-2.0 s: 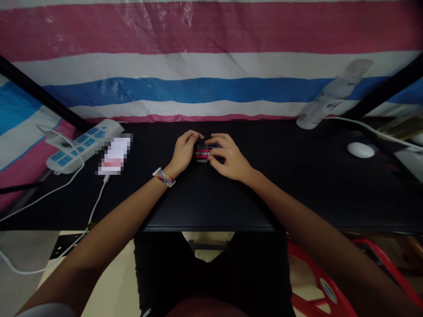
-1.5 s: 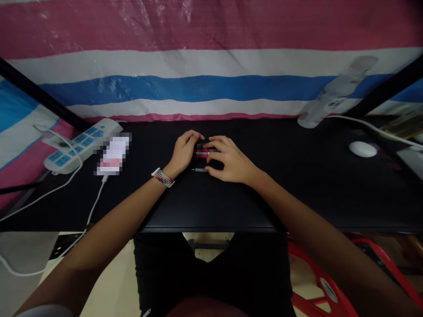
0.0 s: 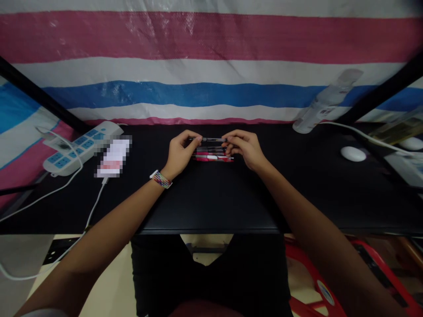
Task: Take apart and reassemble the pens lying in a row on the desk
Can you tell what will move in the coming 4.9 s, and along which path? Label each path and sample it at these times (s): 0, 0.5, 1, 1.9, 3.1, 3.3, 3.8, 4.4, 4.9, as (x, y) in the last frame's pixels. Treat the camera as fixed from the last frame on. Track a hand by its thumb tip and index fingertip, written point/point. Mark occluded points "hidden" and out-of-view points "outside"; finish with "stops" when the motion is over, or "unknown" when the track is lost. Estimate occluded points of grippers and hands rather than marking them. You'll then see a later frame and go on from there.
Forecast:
left hand: (202, 136)/(201, 139) (200, 133)/(194, 148) (204, 140)/(199, 132) (204, 141)/(198, 133) (200, 139)/(198, 137) (196, 134)/(196, 141) (193, 136)/(194, 133) stops
right hand: (225, 137)/(222, 138) (221, 137)/(221, 138) (223, 135)/(223, 135) (224, 135)/(224, 135) (226, 133)/(226, 134) (229, 136)/(228, 133) (235, 135)/(233, 132) (236, 135)/(235, 132) (238, 134)/(237, 132)

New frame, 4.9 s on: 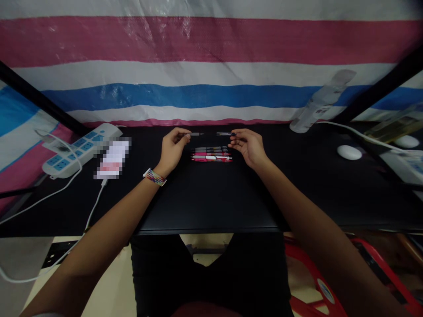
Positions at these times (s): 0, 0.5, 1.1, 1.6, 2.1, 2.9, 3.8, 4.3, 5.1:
left hand: (189, 136)/(190, 133) (188, 135)/(189, 133) (189, 136)/(190, 133) (189, 136)/(190, 133) (198, 139)/(197, 141) (201, 140)/(197, 133) (199, 139)/(200, 137) (202, 141)/(201, 140) (202, 140)/(200, 137)
right hand: (236, 135)/(235, 132) (236, 135)/(235, 132) (236, 136)/(234, 132) (236, 135)/(234, 132) (227, 139)/(225, 137) (224, 139)/(223, 137) (226, 140)/(224, 139) (226, 140)/(224, 137) (232, 136)/(226, 132)

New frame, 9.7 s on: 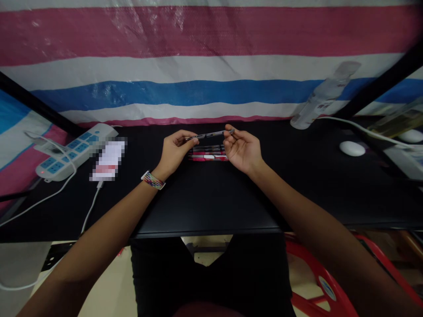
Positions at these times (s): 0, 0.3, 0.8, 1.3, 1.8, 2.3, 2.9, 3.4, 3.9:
black and grey pen: (210, 135) (211, 135) (210, 136) (209, 136) (207, 136) (208, 143) stops
left hand: (200, 139)/(197, 137) (200, 139)/(197, 137) (199, 139)/(196, 137) (199, 139)/(196, 137) (194, 137)/(195, 135) (194, 145)/(197, 142) (192, 144)/(197, 143) (190, 144)/(197, 142) (193, 132)/(196, 127)
right hand: (233, 130)/(228, 122) (233, 130)/(227, 125) (232, 133)/(228, 127) (232, 132)/(228, 127) (222, 135)/(216, 133) (224, 142)/(215, 142) (227, 143)/(216, 142) (228, 144)/(217, 144) (224, 136)/(217, 130)

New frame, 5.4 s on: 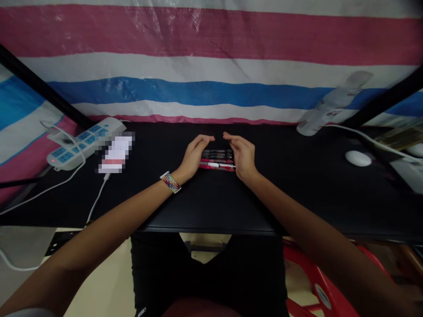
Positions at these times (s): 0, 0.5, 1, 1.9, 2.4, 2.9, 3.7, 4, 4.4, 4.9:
pink pen with clear barrel: (217, 168) (214, 174) (209, 178) (215, 140) (213, 138) (211, 137) (213, 135) (214, 135) (213, 133) (213, 131)
left hand: (209, 136)/(214, 141) (203, 142)/(208, 147) (197, 141)/(204, 146) (212, 139)/(213, 138) (202, 137)/(203, 139) (200, 129)/(199, 146) (207, 138)/(204, 135) (203, 134)/(200, 138) (198, 130)/(196, 139) (193, 131)/(193, 130)
right hand: (231, 141)/(225, 137) (225, 147)/(217, 147) (212, 180)/(206, 182) (219, 139)/(218, 142) (223, 137)/(224, 138) (222, 137)/(222, 135) (226, 135)/(228, 132) (226, 136)/(228, 132) (228, 135)/(230, 131) (235, 132)/(235, 129)

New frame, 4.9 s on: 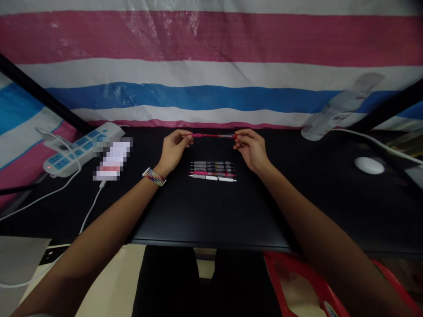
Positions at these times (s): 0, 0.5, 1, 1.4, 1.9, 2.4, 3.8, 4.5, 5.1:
left hand: (192, 136)/(192, 135) (191, 133)/(191, 137) (192, 134)/(193, 135) (198, 134)/(195, 149) (203, 144)/(202, 135) (201, 141)/(202, 135) (204, 141)/(202, 136) (203, 138)/(202, 133) (202, 137)/(200, 133)
right hand: (236, 137)/(237, 133) (238, 136)/(238, 132) (238, 136)/(238, 132) (225, 142)/(227, 138) (227, 141)/(228, 138) (225, 141)/(228, 138) (239, 131)/(228, 129) stops

